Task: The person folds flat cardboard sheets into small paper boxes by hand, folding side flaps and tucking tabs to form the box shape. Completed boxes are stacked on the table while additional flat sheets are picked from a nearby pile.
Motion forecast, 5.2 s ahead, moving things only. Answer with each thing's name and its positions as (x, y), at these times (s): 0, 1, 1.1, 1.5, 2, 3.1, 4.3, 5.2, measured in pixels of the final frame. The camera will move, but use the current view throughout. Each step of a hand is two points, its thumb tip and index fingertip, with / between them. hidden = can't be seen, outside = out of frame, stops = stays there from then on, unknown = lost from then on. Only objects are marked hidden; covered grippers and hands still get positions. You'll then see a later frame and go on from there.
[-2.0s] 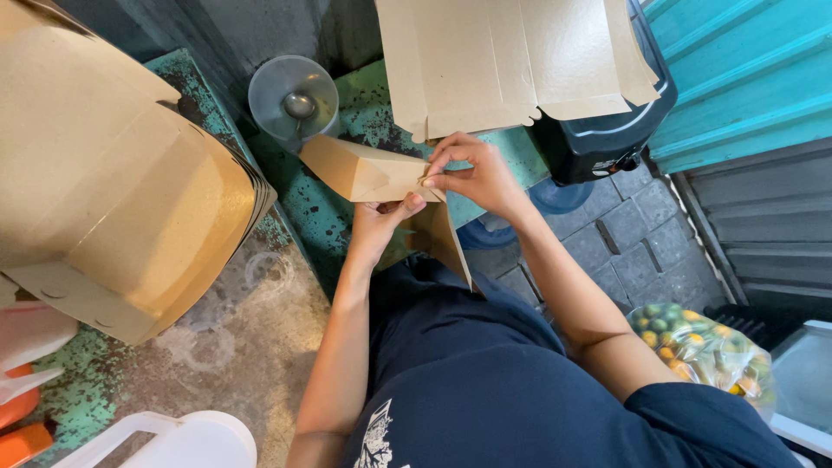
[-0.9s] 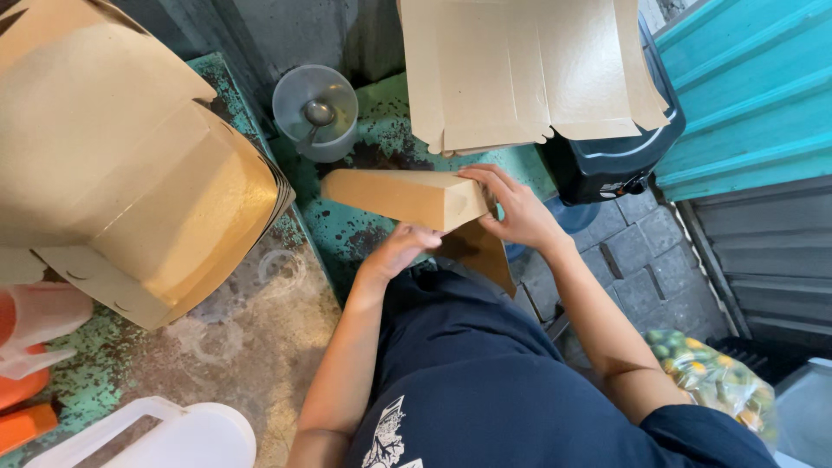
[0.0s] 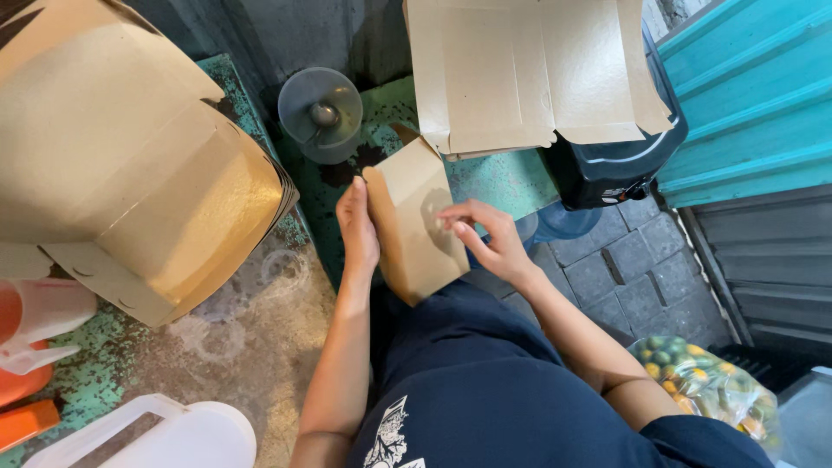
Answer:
brown folded paper box: (413, 221) (417, 183) (417, 182) (421, 181) (423, 178) (417, 187) (416, 194) (418, 197)
left hand: (357, 185)/(384, 188) (423, 201)/(423, 188) (427, 205)/(427, 192) (437, 214)/(436, 198) (438, 214)/(438, 201) (443, 225)/(443, 216) (438, 219)/(433, 212) (438, 222)/(432, 205)
right hand: (455, 230)/(442, 220) (450, 241)/(451, 235) (458, 235)/(460, 230) (463, 225)/(470, 226) (456, 226)/(467, 226) (456, 210)/(446, 211) (453, 213)/(453, 217) (459, 208)/(457, 212)

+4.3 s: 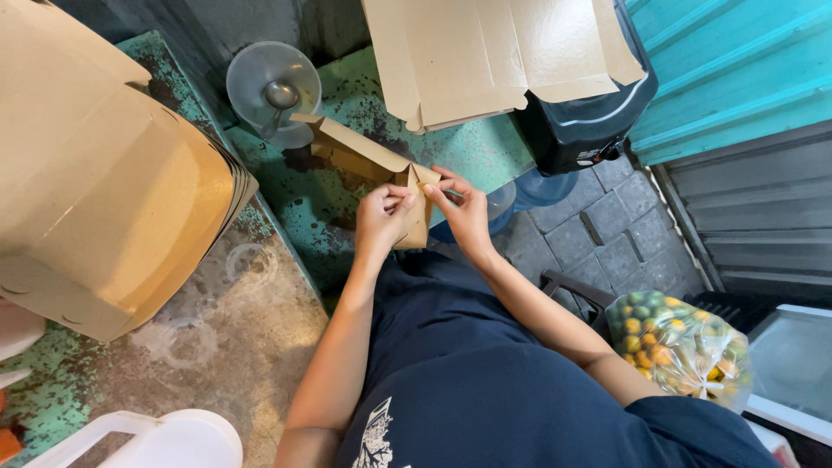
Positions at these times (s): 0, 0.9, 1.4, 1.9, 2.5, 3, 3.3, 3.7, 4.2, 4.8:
brown folded paper box: (387, 172) (390, 175) (381, 166) (372, 167) (377, 164) (366, 172) (370, 174) (400, 175) (401, 199) (384, 193)
left hand: (413, 196)/(407, 190) (413, 200)/(405, 182) (410, 198)/(400, 181) (409, 189)/(403, 184) (427, 201)/(418, 197) (429, 205)/(421, 190) (435, 211)/(425, 200) (423, 199)/(426, 175) (385, 168)/(385, 152) (333, 156)/(342, 149)
right hand: (427, 189)/(427, 193) (433, 183)/(431, 188) (432, 184)/(430, 186) (423, 198)/(427, 200) (414, 193)/(412, 162) (406, 171)/(396, 144) (413, 174)/(404, 146) (446, 179)/(434, 149) (409, 219)/(405, 177) (407, 197)/(392, 172)

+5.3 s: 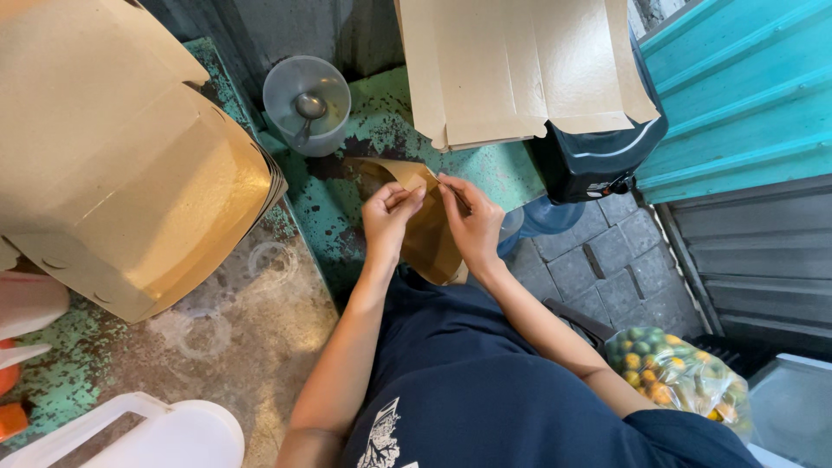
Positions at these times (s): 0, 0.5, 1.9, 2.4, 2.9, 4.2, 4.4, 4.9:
brown folded paper box: (422, 214) (416, 203) hidden hidden (373, 189) (416, 201) (404, 200) (375, 202)

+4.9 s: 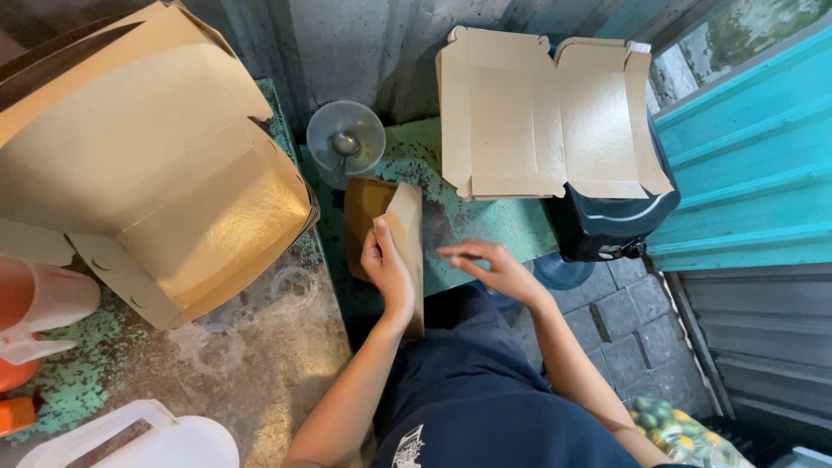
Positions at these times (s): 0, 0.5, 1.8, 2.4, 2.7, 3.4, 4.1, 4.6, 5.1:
brown folded paper box: (397, 241) (440, 261) (456, 234) (458, 240) (454, 237) (457, 241) (467, 246) (461, 276) (525, 272)
left hand: (377, 223)/(395, 241) (438, 230)/(426, 255) (466, 264)/(456, 272) (468, 261)/(462, 268) (466, 260)/(455, 271) (463, 250)/(470, 237) (456, 246)/(443, 234) (464, 263)/(446, 236) (430, 238)/(433, 202)
right hand: (452, 264)/(438, 248) (468, 257)/(471, 249) (471, 281)/(470, 272) (474, 279)/(469, 270) (472, 277)/(467, 266) (468, 269)/(471, 263) (463, 269)/(467, 266) (465, 273)/(465, 260) (615, 270)/(600, 259)

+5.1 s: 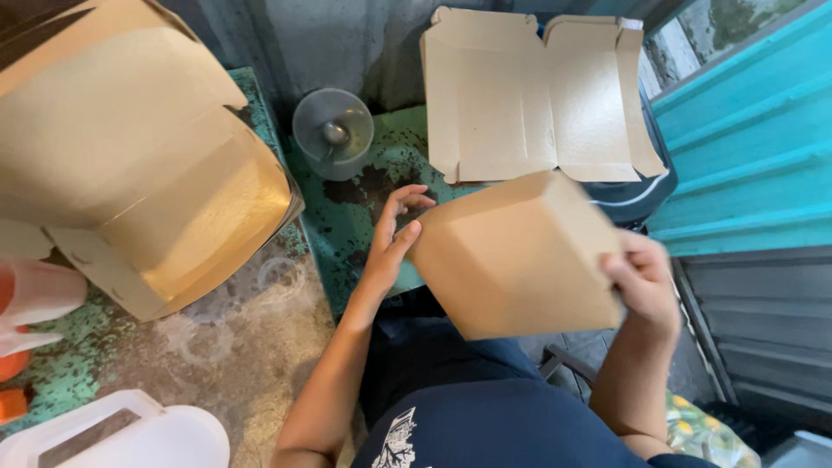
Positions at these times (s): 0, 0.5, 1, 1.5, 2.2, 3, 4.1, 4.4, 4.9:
brown folded paper box: (514, 257) (518, 183) (437, 234) (413, 248) (454, 240) (444, 222) (134, 151) (122, 120) (173, 146)
left hand: (417, 225)/(420, 189) (415, 216)/(382, 173) (427, 248)/(392, 204) (314, 214)/(318, 211) (381, 217)/(379, 208) (393, 211)/(397, 217) (72, 247)/(21, 259) (57, 266)/outside (121, 265)/(97, 247)
right hand: (604, 253)/(589, 242) (554, 232)/(545, 227) (411, 326)/(391, 284) (509, 226)/(530, 205) (511, 199)/(507, 189) (507, 198)/(499, 190) (195, 83)/(202, 93) (196, 50)/(204, 59) (205, 88)/(214, 74)

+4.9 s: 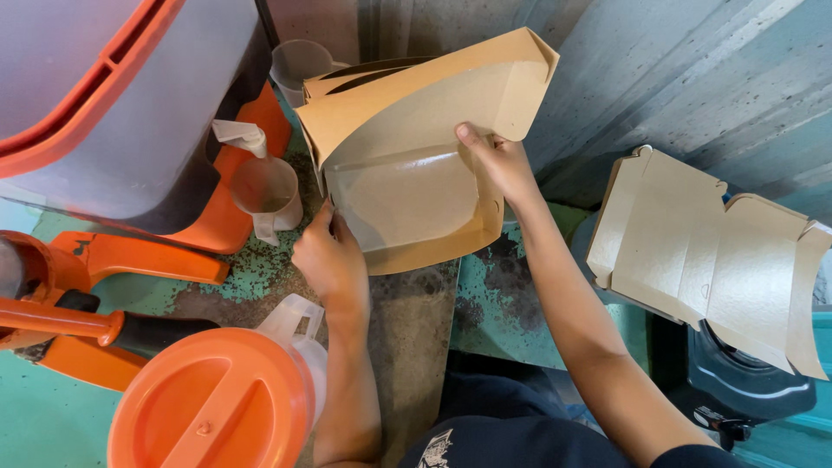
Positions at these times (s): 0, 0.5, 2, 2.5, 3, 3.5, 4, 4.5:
brown folded paper box: (413, 156) (418, 164) (384, 168) (375, 177) stops
flat die-cut cardboard sheet: (709, 257) (709, 257) (709, 257) (689, 249) (751, 247) (660, 309) (644, 334) (576, 315)
left hand: (334, 217)/(328, 198) (398, 226)/(367, 205) (405, 211)/(395, 202) (596, 254)/(569, 219) (608, 261)/(603, 243) (543, 252)/(544, 246) (559, 265)/(563, 261) (499, 263)/(490, 245)
right hand: (461, 130)/(461, 122) (457, 136)/(455, 129) (503, 255)/(492, 236) (783, 315)/(809, 321) (828, 351)/outside (711, 388)/(714, 373) (707, 319)/(753, 298) (575, 323)/(572, 295)

